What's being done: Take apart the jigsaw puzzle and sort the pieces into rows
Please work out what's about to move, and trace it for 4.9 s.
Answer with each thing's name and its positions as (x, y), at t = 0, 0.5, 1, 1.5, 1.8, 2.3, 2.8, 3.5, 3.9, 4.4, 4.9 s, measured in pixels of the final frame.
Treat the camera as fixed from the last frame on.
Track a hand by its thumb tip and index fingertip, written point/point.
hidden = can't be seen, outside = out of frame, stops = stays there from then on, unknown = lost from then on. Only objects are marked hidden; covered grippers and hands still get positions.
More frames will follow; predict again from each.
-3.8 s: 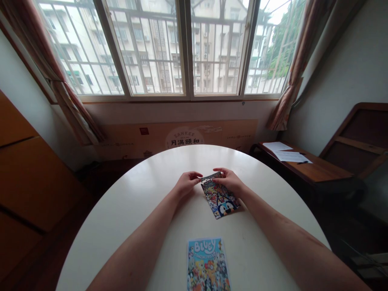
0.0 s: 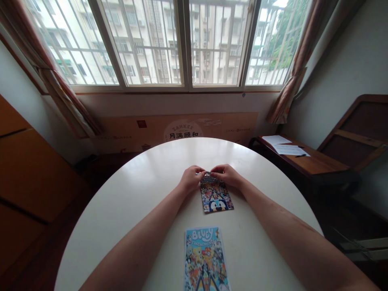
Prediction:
left hand: (205, 173)/(206, 174) (205, 172)/(206, 174) (206, 172)/(206, 174) (206, 172)/(206, 174) (206, 172)/(206, 174) (206, 172)/(206, 173) (206, 172)/(206, 173) (203, 169)/(202, 170) (195, 170)/(195, 170) (197, 165)/(198, 166) (205, 172)/(206, 173)

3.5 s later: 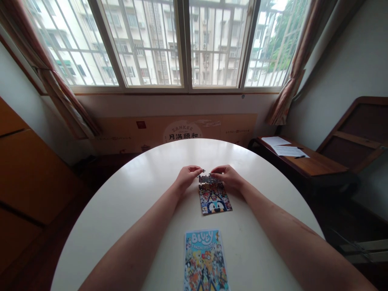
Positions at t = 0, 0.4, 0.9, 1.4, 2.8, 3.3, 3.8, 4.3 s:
small blue puzzle piece: hidden hidden hidden hidden (204, 171) (195, 172) hidden hidden
left hand: (203, 170)/(202, 171) (196, 172)/(196, 172) (197, 167)/(198, 167) (205, 174)/(206, 175) (203, 172)/(204, 172) (193, 171)/(194, 172) (200, 166)/(202, 168) (206, 172)/(207, 173)

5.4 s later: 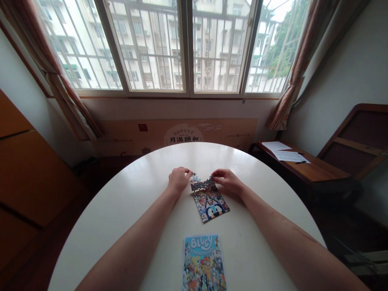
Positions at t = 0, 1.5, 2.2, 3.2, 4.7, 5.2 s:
left hand: (191, 172)/(192, 174) (208, 175)/(209, 175) (209, 175)/(211, 175) (193, 174)/(194, 176) (205, 183)/(208, 185) (205, 184)/(208, 184)
right hand: (211, 180)/(210, 178) (210, 182)/(209, 164) (211, 182)/(211, 162) (211, 183)/(208, 178) (209, 188)/(204, 172) (210, 189)/(206, 168)

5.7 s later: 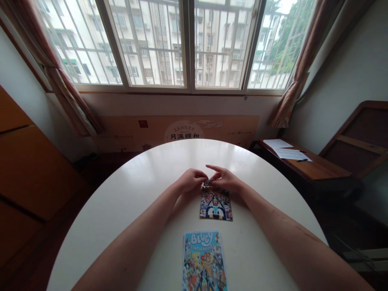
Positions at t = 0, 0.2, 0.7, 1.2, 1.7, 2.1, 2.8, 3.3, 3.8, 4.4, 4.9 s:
small cluster of puzzle pieces: hidden hidden hidden hidden (209, 182) (209, 182) (215, 171) (212, 174) (213, 171) (213, 170) (210, 173)
small blue puzzle piece: hidden hidden hidden hidden hidden hidden hidden hidden (209, 174) (187, 175) hidden
left hand: (205, 180)/(209, 181) (206, 181)/(209, 181) (207, 181)/(208, 182) (209, 182)/(208, 183) (209, 182)/(208, 181) (207, 176)/(206, 176) (191, 176)/(190, 175) (208, 175)/(209, 175) (208, 174)/(209, 174) (187, 176)/(186, 176) (206, 171)/(206, 171)
right hand: (210, 185)/(206, 166) (210, 185)/(205, 167) (210, 183)/(205, 169) (209, 183)/(206, 169) (208, 185)/(205, 168) (209, 185)/(206, 167) (213, 173)/(212, 163) (211, 177)/(212, 171) (212, 174)/(212, 167) (213, 173)/(213, 167) (209, 177)/(210, 170)

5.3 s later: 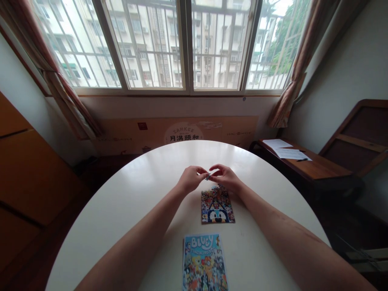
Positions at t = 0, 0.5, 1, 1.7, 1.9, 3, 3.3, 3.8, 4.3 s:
small blue puzzle piece: hidden hidden (204, 171) (188, 174) (188, 174) hidden hidden hidden hidden
left hand: (208, 174)/(209, 175) (207, 172)/(208, 173) (205, 169)/(206, 170) (188, 170)/(188, 173) (187, 173)/(187, 174) (210, 183)/(215, 183) (212, 182)/(215, 182) (216, 183)/(215, 184) (216, 181)/(215, 184)
right hand: (208, 178)/(210, 171) (208, 175)/(209, 169) (207, 174)/(208, 163) (209, 176)/(211, 175) (209, 177)/(209, 175) (221, 182)/(216, 180) (222, 182)/(218, 181) (223, 184)/(222, 185) (220, 184)/(218, 185)

